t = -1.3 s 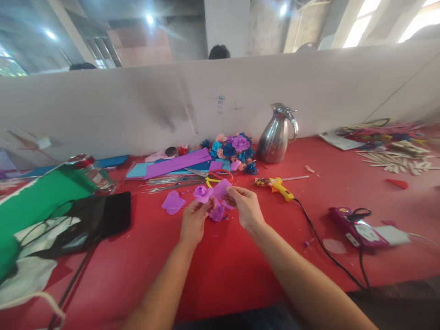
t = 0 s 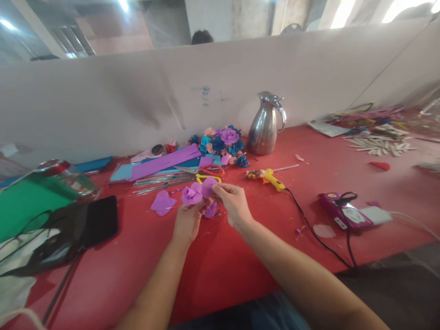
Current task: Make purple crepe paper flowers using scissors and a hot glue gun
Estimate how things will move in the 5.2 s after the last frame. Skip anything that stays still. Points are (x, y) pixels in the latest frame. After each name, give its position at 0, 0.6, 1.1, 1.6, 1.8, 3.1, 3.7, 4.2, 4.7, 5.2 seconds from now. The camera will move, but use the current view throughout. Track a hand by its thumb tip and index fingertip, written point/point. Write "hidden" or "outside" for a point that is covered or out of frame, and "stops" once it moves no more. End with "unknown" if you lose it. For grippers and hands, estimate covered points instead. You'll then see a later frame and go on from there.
purple crepe paper flower: (192, 193) (195, 194) (194, 193) (198, 193) (198, 193) (203, 185) (201, 190) (194, 190) (195, 187) (185, 186)
purple crepe paper petal: (209, 187) (207, 187) (205, 189) (206, 188) (209, 189) hidden (211, 190) (203, 191) stops
left hand: (206, 198)/(204, 196) (207, 200)/(204, 195) (205, 198)/(203, 195) (206, 201)/(203, 197) (205, 202)/(203, 198) (203, 200)/(202, 196) (204, 202)/(204, 194) (199, 200)/(198, 194) (199, 200)/(196, 197) (193, 198)/(190, 196)
right hand: (213, 185)/(209, 187) (208, 189)/(205, 191) (207, 192)/(205, 193) (205, 197)/(202, 194) (202, 198)/(201, 196) (201, 197)/(203, 197) (200, 198)/(201, 194) (204, 197)/(200, 197) (208, 193)/(207, 199) (213, 191)/(213, 198)

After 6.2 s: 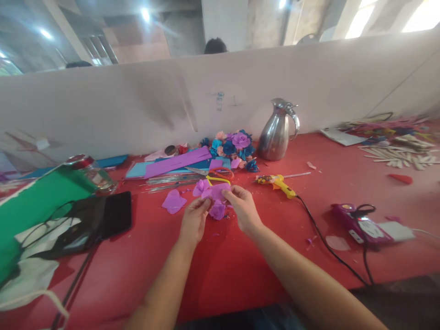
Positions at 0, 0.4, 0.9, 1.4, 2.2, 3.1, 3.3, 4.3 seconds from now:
purple crepe paper flower: (201, 189) (200, 184) (209, 188) (212, 189) (213, 190) (215, 189) (215, 189) (208, 194)
right hand: (223, 191)/(226, 197) (222, 192)/(226, 197) (221, 192)/(224, 196) (221, 192)/(223, 196) (213, 199)/(216, 194) (214, 200)/(214, 196) (213, 200)/(214, 196) (217, 198)/(218, 200)

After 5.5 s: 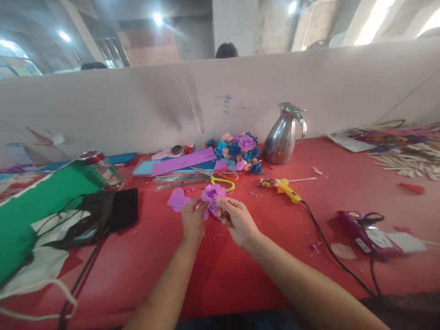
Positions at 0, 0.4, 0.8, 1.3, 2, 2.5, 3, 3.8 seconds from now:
purple crepe paper flower: (213, 194) (213, 194) (210, 192) (218, 191) (216, 194) (210, 197) (215, 200) (220, 204)
left hand: (210, 202)/(209, 198) (210, 203)/(210, 201) (211, 200)/(207, 199) (217, 201)/(214, 196) (215, 201)/(215, 198) (213, 201)/(212, 201) (217, 204)/(216, 202) (219, 208)/(221, 201)
right hand: (218, 200)/(220, 210) (214, 202)/(216, 213) (214, 206)/(217, 209) (218, 200)/(220, 202) (226, 202)/(224, 203) (225, 197)/(223, 202) (224, 196)/(226, 199) (228, 194)/(228, 198)

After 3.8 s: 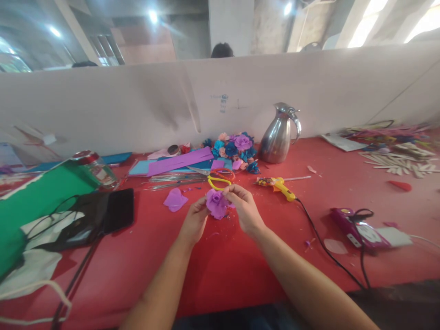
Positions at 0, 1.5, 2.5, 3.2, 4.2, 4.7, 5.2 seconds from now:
purple crepe paper flower: (217, 203) (213, 202) (210, 202) (213, 202) (210, 197) (201, 194) (186, 189)
left hand: (216, 207)/(218, 200) (213, 206)/(216, 199) (211, 206)/(211, 198) (212, 206)/(212, 199) (214, 205)/(214, 198) (202, 199)/(201, 193) (190, 192)/(187, 186)
right hand: (224, 193)/(225, 197) (222, 193)/(224, 201) (224, 188)/(219, 196) (223, 194)/(224, 190) (218, 196)/(219, 200) (225, 183)/(222, 179) (222, 176)/(215, 167)

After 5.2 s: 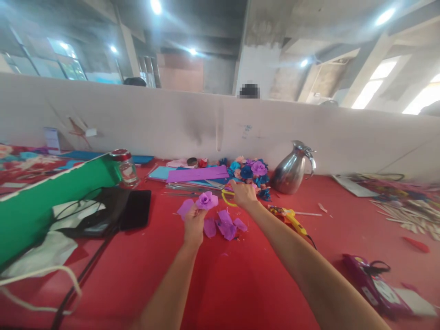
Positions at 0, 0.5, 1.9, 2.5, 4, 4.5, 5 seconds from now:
purple crepe paper flower: (207, 201) (201, 198) (206, 202) (211, 205) (213, 200) (224, 208) (228, 213)
scissors with yellow and red handles: (224, 190) (241, 216) (237, 225) (239, 225) (273, 231) (284, 234) (284, 234)
left hand: (211, 204)/(208, 198) (208, 203)/(203, 194) (211, 206)/(207, 199) (214, 210)/(209, 199) (218, 205)/(216, 200) (226, 213)/(225, 208) (230, 217)/(229, 210)
right hand: (237, 195)/(231, 185) (245, 223)/(234, 221) (239, 230)/(227, 227) (238, 230)/(227, 227) (273, 239)/(273, 230) (256, 225)/(251, 220) (236, 221)/(236, 216)

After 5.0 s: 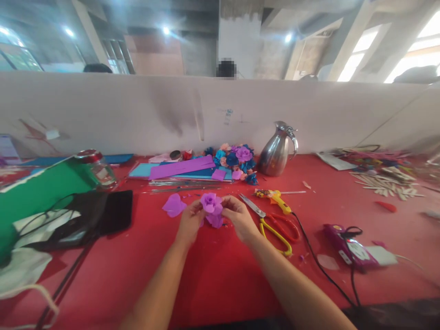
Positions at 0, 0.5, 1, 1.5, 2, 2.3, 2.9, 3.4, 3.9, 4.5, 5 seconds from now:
purple crepe paper flower: (211, 204) (213, 205) (216, 205) (214, 205) (216, 208) (218, 210) (217, 209) (217, 213) (215, 210) (211, 208) (213, 207)
left hand: (212, 208)/(212, 200) (215, 208)/(213, 202) (217, 210)/(216, 202) (216, 208)/(214, 202) (217, 210)/(216, 202) (219, 214)/(219, 205) (217, 215)/(217, 206) (217, 217)/(217, 209) (214, 217)/(213, 209) (212, 215)/(211, 209) (200, 207)/(201, 206)
right hand: (218, 211)/(219, 206) (224, 205)/(224, 203) (225, 204)/(225, 206) (225, 205)/(224, 211) (224, 207)/(224, 213) (227, 204)/(225, 208) (226, 203)/(226, 210) (226, 202)/(226, 210) (223, 205)/(224, 211) (214, 217)/(212, 215) (218, 217)/(213, 212)

